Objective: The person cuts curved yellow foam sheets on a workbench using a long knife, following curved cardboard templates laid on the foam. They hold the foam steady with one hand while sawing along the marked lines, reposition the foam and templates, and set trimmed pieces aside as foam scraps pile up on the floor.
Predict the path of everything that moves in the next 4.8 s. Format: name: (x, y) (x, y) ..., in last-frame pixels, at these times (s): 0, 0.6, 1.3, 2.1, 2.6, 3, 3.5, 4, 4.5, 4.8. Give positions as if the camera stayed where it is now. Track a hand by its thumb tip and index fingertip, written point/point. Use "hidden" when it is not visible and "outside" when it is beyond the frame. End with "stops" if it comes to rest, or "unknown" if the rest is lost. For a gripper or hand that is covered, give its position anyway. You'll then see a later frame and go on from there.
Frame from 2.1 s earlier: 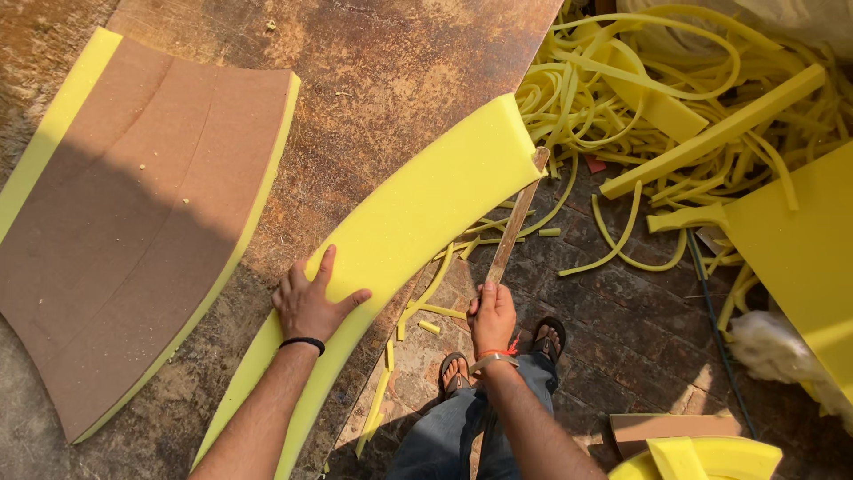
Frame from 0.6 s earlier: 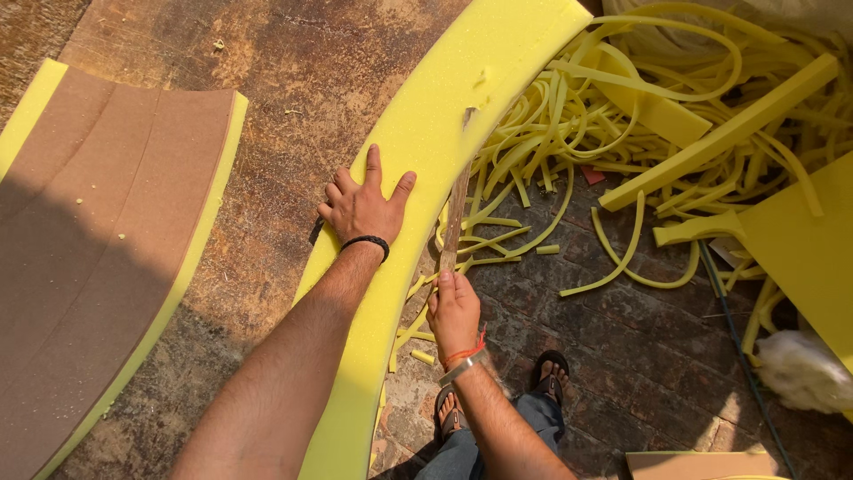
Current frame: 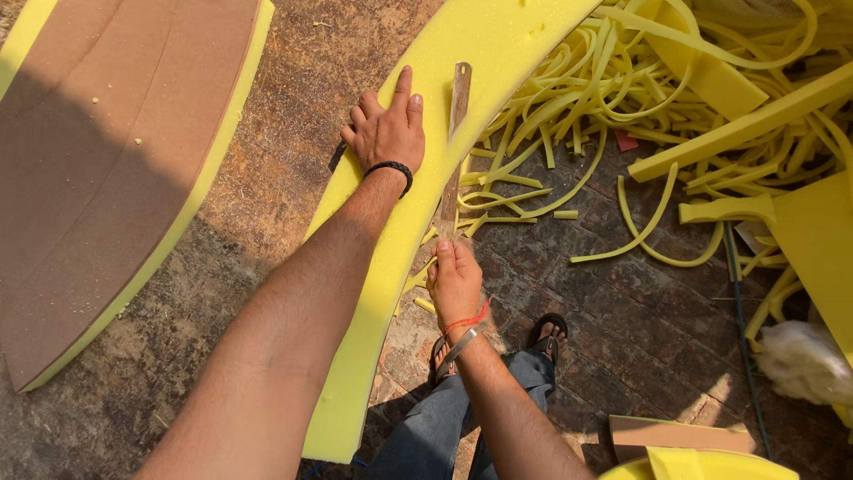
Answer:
long flat metal knife: (453, 167) (422, 255) (400, 256) (414, 293) (473, 300) (426, 188) (412, 227) (382, 328) (381, 324) (424, 337)
curved yellow foam piece: (407, 180) (393, 175) (392, 177) (402, 202) (358, 160) (207, 176) (217, 178) (225, 192) (225, 186) (228, 216)
left hand: (416, 96)/(405, 64) (373, 278)/(360, 234) (378, 203)/(379, 166) (390, 268)/(374, 216) (378, 304)/(346, 264) (369, 255)/(343, 209) (353, 224)/(325, 185) (349, 222)/(323, 185) (357, 222)/(333, 189) (396, 271)/(366, 235)
right hand: (442, 255)/(431, 270) (420, 322)/(411, 337) (401, 365)/(394, 383) (382, 400)/(369, 410) (431, 363)/(419, 368) (423, 308)/(413, 316) (407, 327)/(397, 339) (380, 380)/(372, 395) (379, 400)/(368, 416) (409, 406)/(396, 416)

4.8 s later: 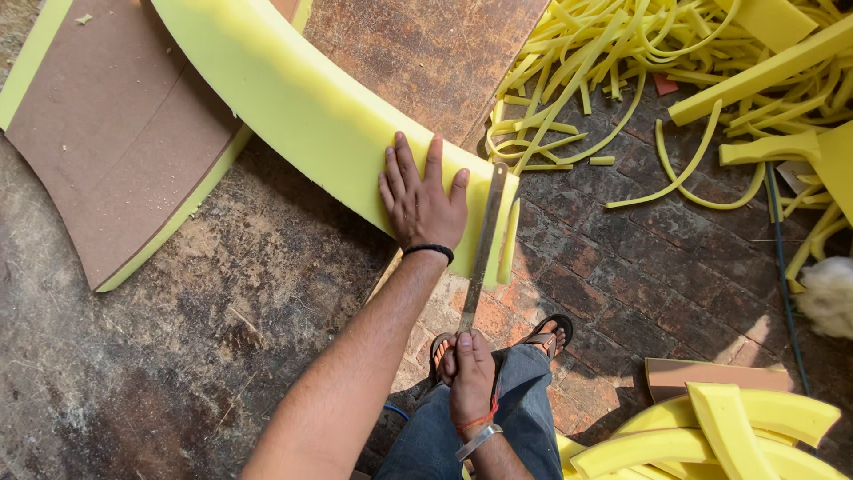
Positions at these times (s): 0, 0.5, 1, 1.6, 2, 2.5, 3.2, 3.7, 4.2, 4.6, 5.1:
long flat metal knife: (482, 251) (624, 55) (528, 31) (491, 151) (473, 196) (463, 166) (441, 266) (459, 177) (463, 218) (461, 189) (447, 246)
curved yellow foam piece: (307, 107) (320, 257) (391, 241) (377, 253) (389, 253) (422, 225) (410, 226) (416, 202) (440, 167) (439, 137) (460, 91)
left hand: (465, 171)/(435, 135) (484, 156)/(455, 95) (459, 113)/(413, 72) (456, 114)/(411, 73) (447, 110)/(413, 71) (449, 84)/(417, 50) (400, 267)/(391, 217) (436, 153)/(425, 110) (475, 48)/(466, 3) (416, 257)/(417, 208) (444, 167)/(445, 128)
right hand: (468, 316)/(455, 326) (578, 171)/(563, 182) (526, 133)/(511, 145) (492, 203)/(482, 215) (472, 253)/(463, 267) (454, 281)/(444, 295) (434, 325)/(425, 339) (449, 285)/(438, 299) (454, 299)/(444, 315) (452, 284)/(442, 298) (442, 295)/(431, 308)

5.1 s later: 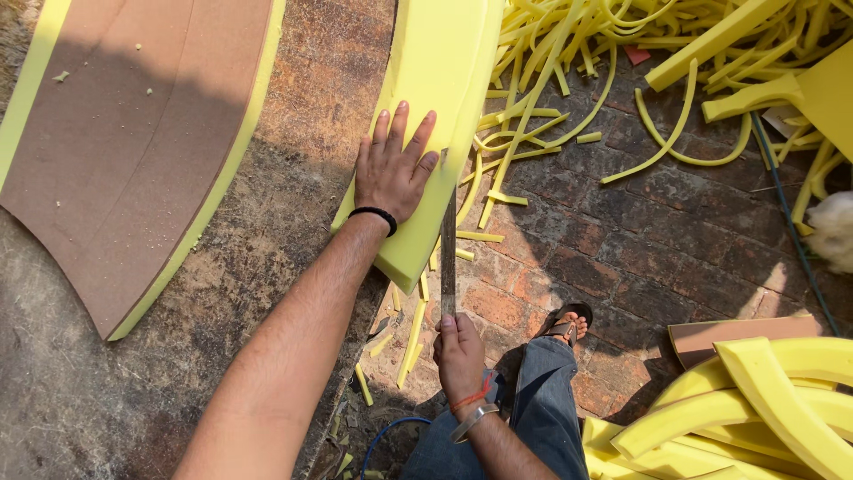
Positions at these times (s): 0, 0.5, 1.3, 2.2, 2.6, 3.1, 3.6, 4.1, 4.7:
long flat metal knife: (448, 237) (429, 227) (547, 219) (754, 263) outside outside outside (428, 125) (374, 143)
curved yellow foam piece: (437, 87) (442, 97) (458, 78) (538, 65) (646, 300) outside outside hidden hidden
brown-topped yellow foam sheet: (133, 133) (133, 133) (133, 133) (133, 133) (133, 133) (133, 133) (133, 133) (133, 133) (99, 119)
left hand: (433, 158)/(427, 119) (425, 132)/(428, 97) (423, 236)/(403, 171) (441, 263)/(410, 234) (588, 401)/(562, 374) outside (492, 307)/(479, 279) (359, 301)/(336, 284) (254, 182)/(223, 154)
right hand: (451, 287)/(442, 302) (425, 313)/(416, 330) (526, 308)/(511, 322) (719, 353)/(693, 364) outside outside (786, 422)/(753, 427) (502, 195)/(503, 217) (434, 182)/(431, 203)

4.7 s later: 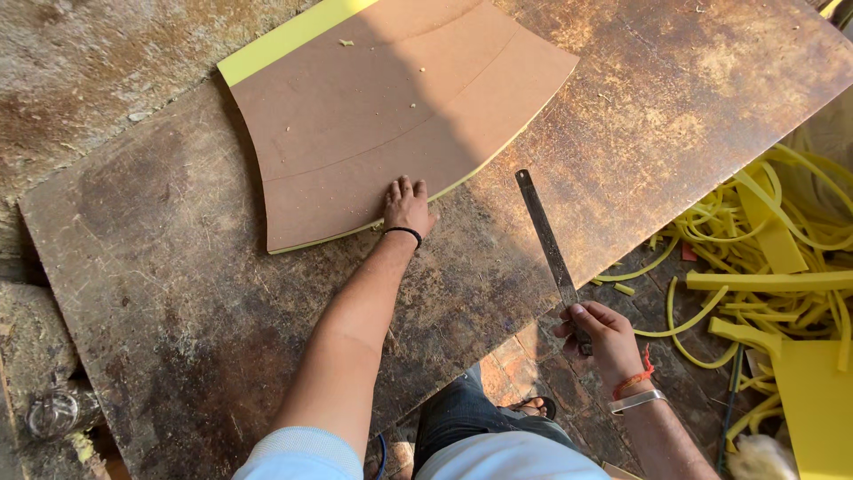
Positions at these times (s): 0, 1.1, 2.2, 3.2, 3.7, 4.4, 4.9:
long flat metal knife: (550, 253) (284, 261) (342, 265) (477, 184) (570, 92) (450, 156) (534, 167)
brown-topped yellow foam sheet: (380, 113) (357, 204) (357, 204) (357, 204) (357, 204) (360, 203) (355, 192)
curved yellow foam piece: hidden hidden hidden (383, 300) (383, 300) (377, 298) (478, 276)
left hand: (429, 206)/(420, 173) (318, 291)/(278, 303) (321, 297)/(283, 310) (430, 245)/(392, 253) (432, 244)/(392, 251) (400, 308)/(401, 272) (432, 277)/(438, 260)
right hand: (579, 307)/(566, 317) (344, 269)/(321, 254) (387, 248)/(352, 255) (507, 155)/(486, 177) (614, 69)/(576, 86) (497, 209)/(489, 184) (550, 251)/(555, 219)

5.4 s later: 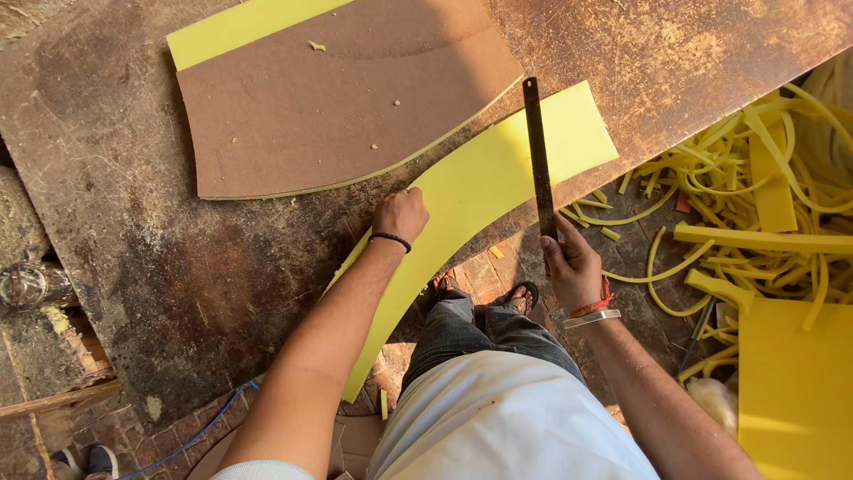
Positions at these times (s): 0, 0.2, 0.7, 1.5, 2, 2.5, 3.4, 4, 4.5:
long flat metal knife: (540, 167) (527, 169) (548, 200) (587, 199) (547, 213) (524, 216) (516, 245) (567, 254) (664, 194)
curved yellow foam piece: (460, 193) (461, 193) (453, 203) (418, 214) (365, 229) (382, 224) (379, 229) (443, 224) (514, 210)
left hand: (419, 200)/(415, 201) (418, 189)/(407, 191) (419, 205)/(415, 205) (436, 259)/(437, 217) (497, 230)/(480, 185) (497, 223)/(476, 173) (506, 213)/(486, 171) (447, 236)/(423, 183) (509, 210)/(493, 159)
right hand: (545, 241)/(554, 214) (537, 246)/(547, 219) (546, 271)/(556, 248) (576, 276)/(569, 279) (556, 270)/(546, 282) (530, 256)/(524, 269) (525, 309)/(516, 321) (522, 302)/(510, 301) (606, 235)/(594, 233)

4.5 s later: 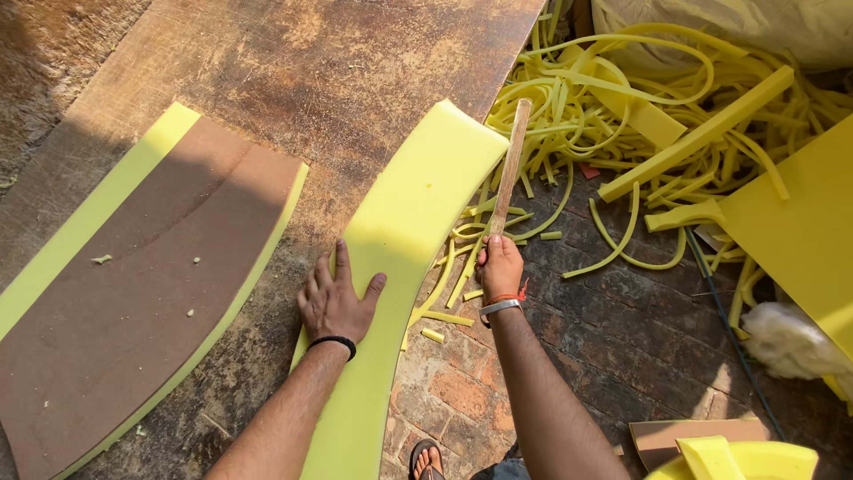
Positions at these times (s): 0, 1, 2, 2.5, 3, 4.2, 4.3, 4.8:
long flat metal knife: (509, 169) (422, 295) (384, 313) (370, 381) outside (417, 297) (381, 290) (364, 306)
curved yellow foam piece: (380, 273) (371, 278) (349, 311) (353, 299) (351, 331) (175, 327) (133, 378) (115, 400)
left hand: (381, 277)/(337, 241) (373, 277)/(327, 242) (342, 381)/(316, 338) (341, 332)/(327, 294) (330, 324)/(328, 285) (257, 353)/(195, 366) (283, 355)/(219, 339) (316, 351)/(285, 310)
right hand: (495, 237)/(483, 243) (422, 332)/(415, 344) (400, 423)/(393, 440) (378, 473)/outside outside (401, 391)/(394, 393) (391, 388)/(383, 390) (406, 373)/(400, 388)

